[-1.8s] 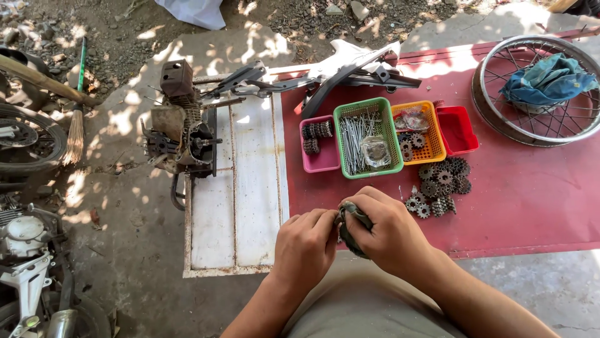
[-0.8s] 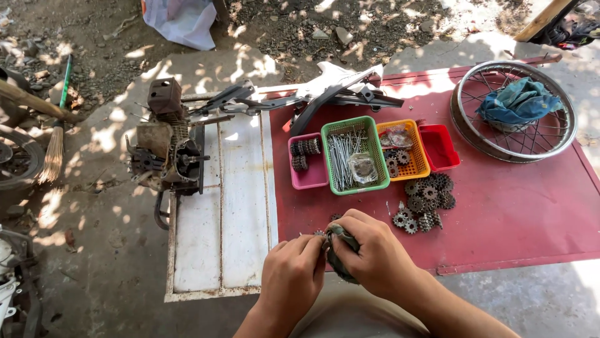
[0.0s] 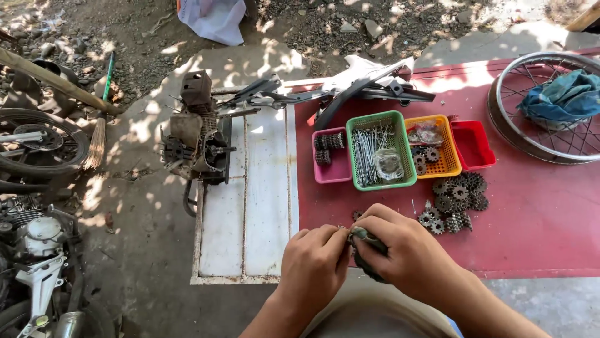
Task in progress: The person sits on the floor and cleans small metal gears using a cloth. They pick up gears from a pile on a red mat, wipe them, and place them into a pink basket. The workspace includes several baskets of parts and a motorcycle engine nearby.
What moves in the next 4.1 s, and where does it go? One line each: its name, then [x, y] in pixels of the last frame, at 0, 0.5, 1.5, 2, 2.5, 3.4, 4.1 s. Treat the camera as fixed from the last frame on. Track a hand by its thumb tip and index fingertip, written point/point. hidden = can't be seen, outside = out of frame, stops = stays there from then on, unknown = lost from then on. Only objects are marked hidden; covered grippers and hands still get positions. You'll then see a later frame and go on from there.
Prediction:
dark green cloth: [368, 253] [381, 233] [384, 235] [371, 247] [377, 249] [369, 248] [371, 249]
left hand: [347, 249]/[350, 234] [345, 240]/[345, 230] [347, 240]/[347, 222] [346, 247]/[347, 233] [348, 243]/[351, 232] [350, 238]/[351, 229] [350, 232]/[356, 222]
right hand: [358, 246]/[354, 236] [374, 216]/[369, 213] [386, 224]/[373, 214] [364, 240]/[354, 233] [374, 243]/[357, 230] [355, 238]/[352, 234] [362, 237]/[348, 225]

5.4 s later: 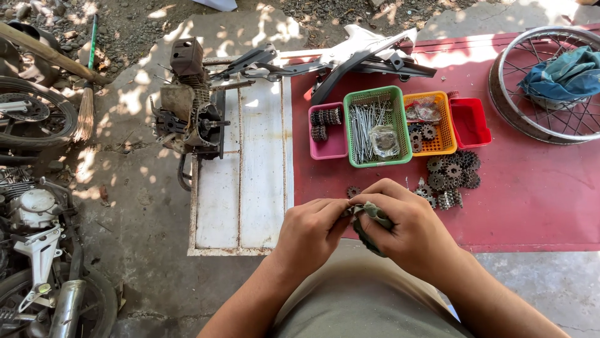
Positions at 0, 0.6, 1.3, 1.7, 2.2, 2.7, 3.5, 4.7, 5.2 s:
dark green cloth: [371, 226] [368, 215] [361, 216] [377, 218] [372, 214] [372, 229] [370, 222] [360, 222] [376, 216]
brownish metal sprocket: [348, 211] [346, 204] [343, 202] [342, 204] [345, 209] [347, 212] [340, 207] [341, 209] [333, 206]
left hand: [348, 218]/[353, 204] [343, 211]/[346, 203] [343, 207]/[346, 200] [345, 206]/[351, 197] [344, 212]/[351, 201] [347, 215]/[351, 206] [339, 213]/[342, 201] [339, 217]/[342, 205] [335, 210]/[335, 202]
right hand: [363, 219]/[353, 203] [361, 192]/[348, 185] [354, 195]/[345, 190] [365, 199]/[352, 187] [363, 195]/[349, 190] [365, 212]/[348, 206] [357, 203]/[342, 192] [353, 209]/[344, 200] [368, 198]/[352, 186]

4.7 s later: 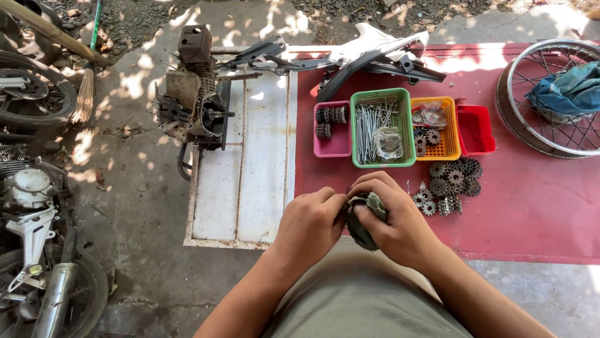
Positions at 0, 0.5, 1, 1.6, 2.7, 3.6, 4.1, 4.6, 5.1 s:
dark green cloth: [364, 220] [380, 214] [382, 215] [370, 213] [373, 218] [372, 219] [368, 223] [378, 212] [374, 228]
brownish metal sprocket: [345, 206] [337, 202] [335, 194] [349, 196] [343, 199] [351, 201] [350, 205] [346, 203] [348, 209]
left hand: [342, 214]/[346, 201] [339, 207]/[339, 198] [337, 199]/[337, 194] [341, 204]/[344, 197] [340, 206]/[347, 197] [344, 209]/[347, 202] [345, 211]/[341, 210] [351, 206]/[354, 186] [348, 212]/[355, 200]
right hand: [358, 206]/[349, 197] [373, 196]/[358, 183] [373, 206]/[363, 199] [359, 205]/[348, 186] [363, 203]/[352, 190] [362, 201]/[353, 195] [357, 211]/[349, 196] [372, 193]/[360, 192] [362, 206]/[350, 195]

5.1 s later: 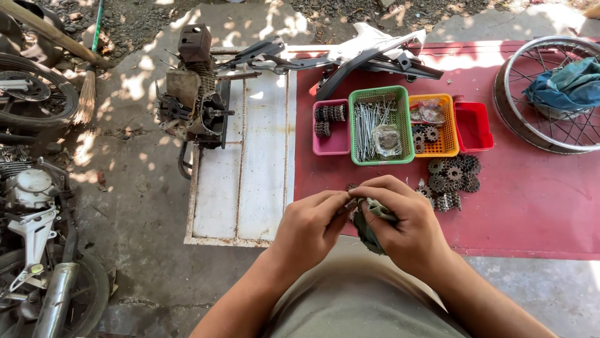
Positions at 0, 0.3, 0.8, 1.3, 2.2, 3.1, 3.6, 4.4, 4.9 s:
dark green cloth: [373, 224] [372, 217] [357, 220] [373, 213] [317, 198] [330, 189] hidden hidden [325, 171]
brownish metal sprocket: [348, 206] [352, 207] [318, 181] [298, 164] hidden [325, 143] [322, 130] stops
left hand: [348, 209]/[355, 197] [347, 210]/[350, 202] [339, 215]/[341, 202] [324, 199]/[333, 199] [304, 173]/[331, 177] [313, 161]/[320, 174] [326, 164]/[324, 169] [324, 158]/[324, 165] [309, 147]/[315, 159]
right hand: [362, 202]/[350, 192] [365, 197]/[348, 192] [360, 212]/[343, 197] [376, 196]/[365, 177] [323, 191]/[321, 176] [324, 185]/[325, 178] [324, 161]/[323, 159] [324, 164]/[326, 159] [326, 156]/[326, 151]

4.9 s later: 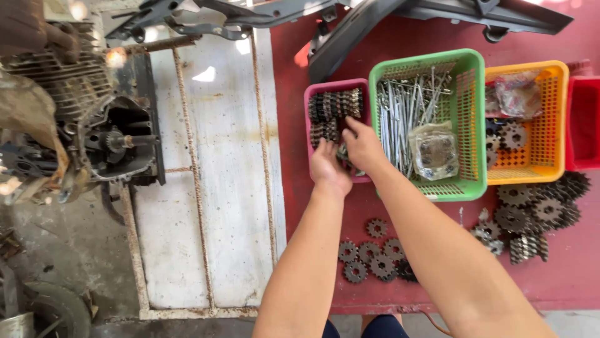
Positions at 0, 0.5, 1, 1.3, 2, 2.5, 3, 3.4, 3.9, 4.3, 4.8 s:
dark green cloth: [345, 157] [406, 258] [392, 260] [384, 261] [369, 297] outside outside outside outside outside outside
grey metal sprocket: [355, 271] [355, 271] [361, 267] [357, 266] [369, 313] outside outside outside outside outside hidden
left hand: [317, 129]/[328, 135] [364, 235]/[360, 230] [358, 263]/[359, 254] [357, 231]/[357, 231] [356, 271]/[377, 267] [368, 337]/[413, 335] outside outside outside outside outside
right hand: [345, 132]/[345, 119] [402, 253]/[402, 249] [376, 272]/[392, 250] [369, 262]/[382, 249] [364, 325]/[360, 294] outside outside outside outside outside outside

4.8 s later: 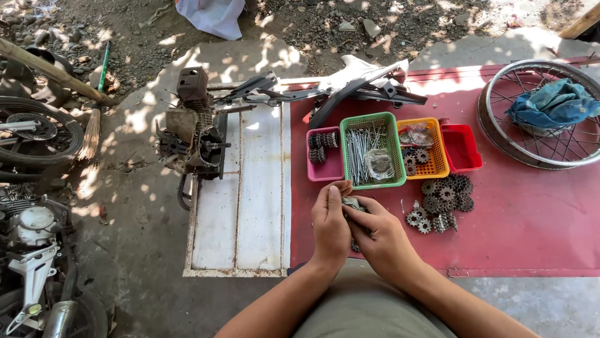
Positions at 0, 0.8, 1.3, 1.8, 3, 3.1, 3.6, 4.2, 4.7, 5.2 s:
dark green cloth: [352, 207] [355, 212] [360, 200] [353, 204] [350, 216] [361, 204] [370, 209] [353, 222] [366, 216] [378, 236]
grey metal sprocket: hidden hidden [347, 205] hidden [342, 196] [343, 198] [351, 203] [351, 215] [350, 225] hidden
left hand: [334, 190]/[350, 185] [336, 191]/[358, 189] [328, 187]/[357, 186] [325, 186]/[356, 185] [316, 178]/[351, 174] [342, 182]/[356, 177] [337, 178]/[361, 177] [338, 180]/[367, 177] [333, 201]/[367, 226] [355, 224]/[383, 237]
right hand: [350, 227]/[338, 205] [354, 230]/[342, 214] [360, 214]/[351, 205] [353, 217]/[345, 212] [351, 220]/[338, 204] [358, 211]/[353, 194] [358, 211]/[354, 197] [344, 228]/[334, 210] [367, 223]/[352, 199] [375, 252]/[355, 230]

